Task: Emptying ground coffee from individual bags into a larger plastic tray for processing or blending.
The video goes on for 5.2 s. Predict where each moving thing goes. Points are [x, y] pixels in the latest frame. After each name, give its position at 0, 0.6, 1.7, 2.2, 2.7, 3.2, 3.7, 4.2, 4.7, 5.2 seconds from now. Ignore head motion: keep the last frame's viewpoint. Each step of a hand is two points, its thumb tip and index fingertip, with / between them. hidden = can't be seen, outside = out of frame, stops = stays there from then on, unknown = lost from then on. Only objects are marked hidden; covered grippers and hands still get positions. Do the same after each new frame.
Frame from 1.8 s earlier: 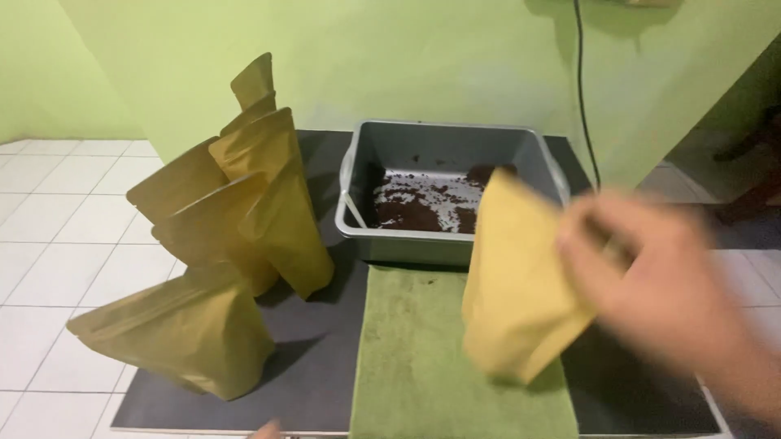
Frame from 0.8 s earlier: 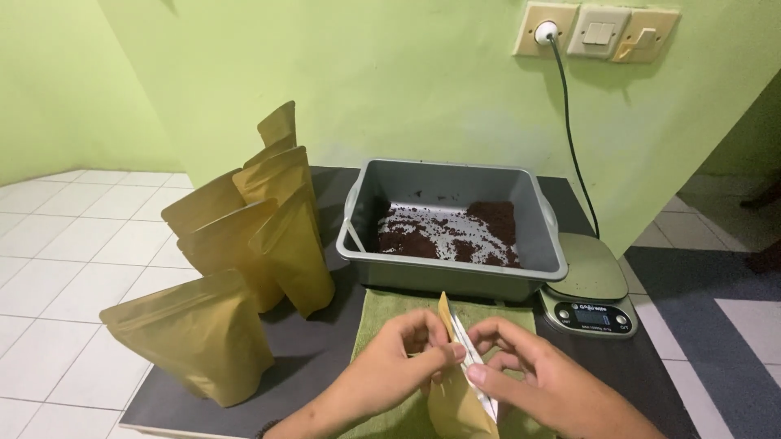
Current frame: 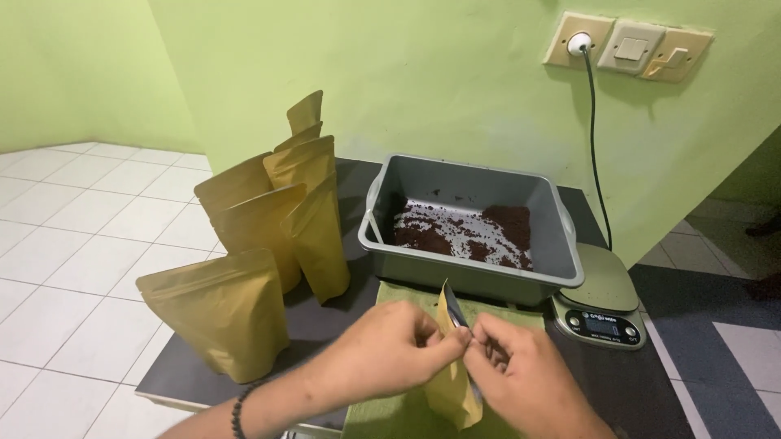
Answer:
kraft paper coffee pouch: [454, 372] [442, 342] [471, 224] [484, 169] [513, 150] [500, 158] [504, 159] [506, 151] [494, 152] [497, 152]
left hand: [464, 335]/[406, 360] [458, 397]/[418, 282] [476, 299]/[447, 200] [486, 190]/[471, 121] [514, 160]/[492, 102] [492, 130]/[489, 119] [495, 126]/[494, 115] [485, 134]/[482, 126] [477, 124]/[472, 110] [475, 128]/[469, 120]
right hand: [470, 346]/[488, 368] [467, 316]/[485, 343] [495, 207]/[444, 212] [545, 157]/[493, 210] [551, 141]/[553, 137] [545, 137]/[541, 136] [554, 137]/[550, 134] [535, 147]/[540, 140] [520, 152]/[526, 150] [535, 152]/[540, 149]

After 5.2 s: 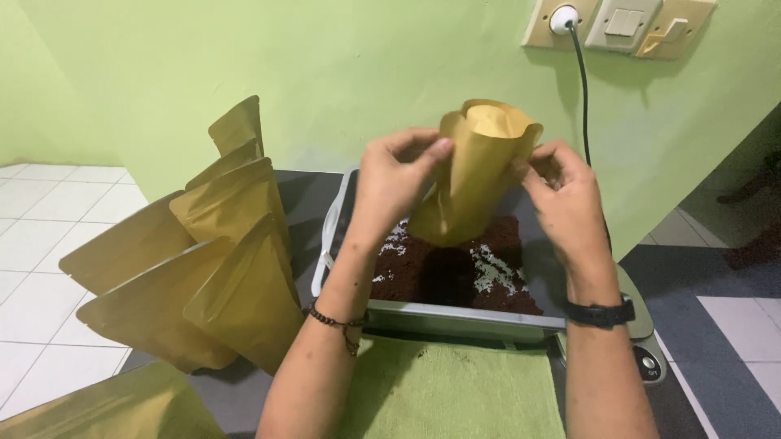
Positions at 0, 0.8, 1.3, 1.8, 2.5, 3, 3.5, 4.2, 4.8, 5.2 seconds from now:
kraft paper coffee pouch: [476, 173] [471, 184] [484, 169] [469, 176] [482, 171] [499, 363] outside outside stops
kraft paper coffee pouch: [248, 296] [248, 296] [248, 296] [248, 296] [248, 296] [248, 296] [248, 296] [242, 323] [403, 407] outside
left hand: [446, 146]/[438, 134] [444, 150]/[437, 135] [434, 164]/[437, 154] [439, 150]/[435, 132] [450, 149]/[448, 136] [473, 355]/[397, 253] outside outside outside outside
right hand: [523, 168]/[529, 165] [522, 168]/[527, 170] [535, 146]/[545, 148] [521, 163]/[538, 156] [517, 162]/[526, 131] [464, 334]/[465, 274] outside/[393, 387] [261, 273]/[217, 282] [400, 355]/[402, 369] outside

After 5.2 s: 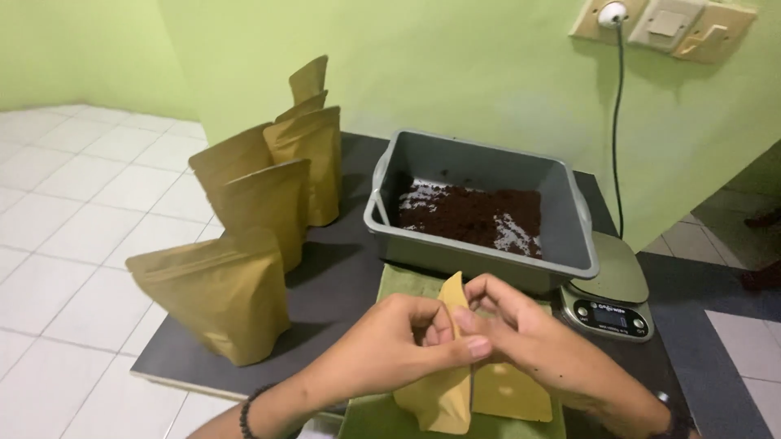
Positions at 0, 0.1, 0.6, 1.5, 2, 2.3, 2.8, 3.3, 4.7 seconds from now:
kraft paper coffee pouch: [442, 372] [446, 375] [446, 365] [449, 363] [453, 348] [463, 318] [464, 245] [507, 197] [533, 129]
left hand: [485, 349]/[432, 355] [482, 351]/[442, 358] [474, 346]/[450, 356] [457, 345]/[445, 357] [456, 352]/[429, 313] [490, 382]/[462, 226] [516, 206]/[469, 163] [527, 164]/[510, 115] [507, 106]/[493, 86]
right hand: [460, 315]/[453, 318] [467, 323]/[442, 318] [472, 327]/[443, 315] [468, 339]/[459, 363] [481, 305]/[494, 332] [491, 285]/[523, 307] [502, 252]/[476, 220] [538, 169]/[504, 166] [577, 125]/[570, 111]

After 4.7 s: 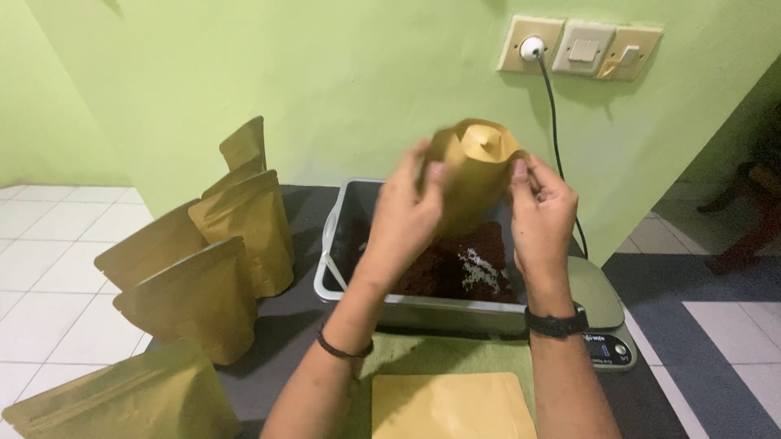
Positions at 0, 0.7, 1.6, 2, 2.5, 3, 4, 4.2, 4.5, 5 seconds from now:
kraft paper coffee pouch: [471, 178] [461, 194] [465, 198] [445, 186] [454, 200] [445, 229] [447, 415] [460, 422] stops
kraft paper coffee pouch: [198, 302] [198, 302] [198, 302] [198, 302] [198, 302] [198, 302] [198, 302] [198, 302] [193, 304] [333, 391]
left hand: [438, 162]/[424, 140] [432, 164]/[429, 157] [427, 159]/[426, 153] [428, 162]/[423, 147] [425, 189]/[432, 166] [432, 266]/[383, 213] outside outside outside unknown
right hand: [514, 167]/[506, 154] [514, 168]/[502, 157] [529, 159]/[521, 151] [479, 180]/[486, 156] [468, 202]/[476, 176] [473, 313]/[512, 210] outside/[363, 401] [234, 310]/[190, 268] [226, 268]/[209, 268] [339, 354]/[356, 359]

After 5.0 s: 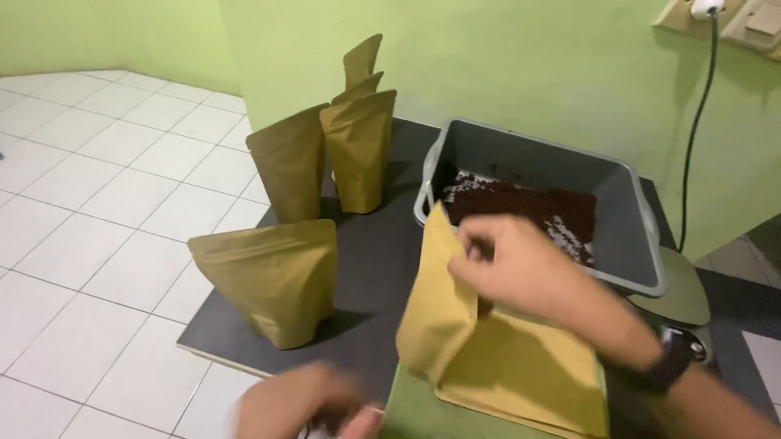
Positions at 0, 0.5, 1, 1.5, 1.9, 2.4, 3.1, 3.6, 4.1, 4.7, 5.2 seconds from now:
kraft paper coffee pouch: [437, 302] [436, 357] [438, 350] [471, 330] [499, 293] [538, 220] [583, 138] [601, 161] [594, 149] [603, 148] [606, 154]
right hand: [452, 271]/[467, 280] [450, 340]/[438, 335] [461, 336]/[479, 374] [494, 334]/[520, 360] [582, 249]/[576, 282] [587, 196]/[523, 189] [718, 143]/[663, 133] [672, 142]/[669, 143] [664, 144]/[657, 137] [688, 141]/[681, 139] [687, 140]/[676, 135]

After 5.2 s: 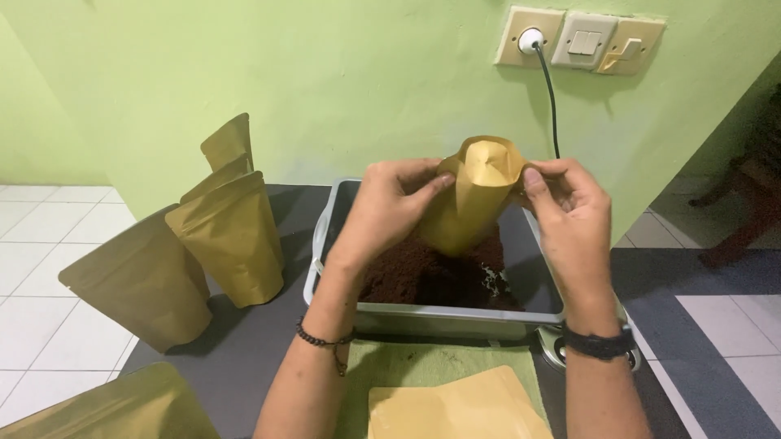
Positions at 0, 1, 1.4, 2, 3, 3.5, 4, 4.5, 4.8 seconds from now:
kraft paper coffee pouch: [471, 195] [465, 194] [463, 196] [477, 173] [468, 181] [495, 301] outside [435, 430] [435, 430]
left hand: [445, 180]/[451, 162] [430, 176]/[436, 163] [432, 169]/[432, 153] [431, 187]/[436, 175] [441, 177]/[435, 166] [435, 310]/[392, 248] outside/[380, 422] outside/[357, 433] outside
right hand: [532, 170]/[524, 166] [526, 172]/[522, 171] [515, 182]/[514, 172] [517, 179]/[520, 171] [490, 178]/[523, 137] outside/[554, 408] outside outside/[426, 427] [222, 289]/[193, 254]

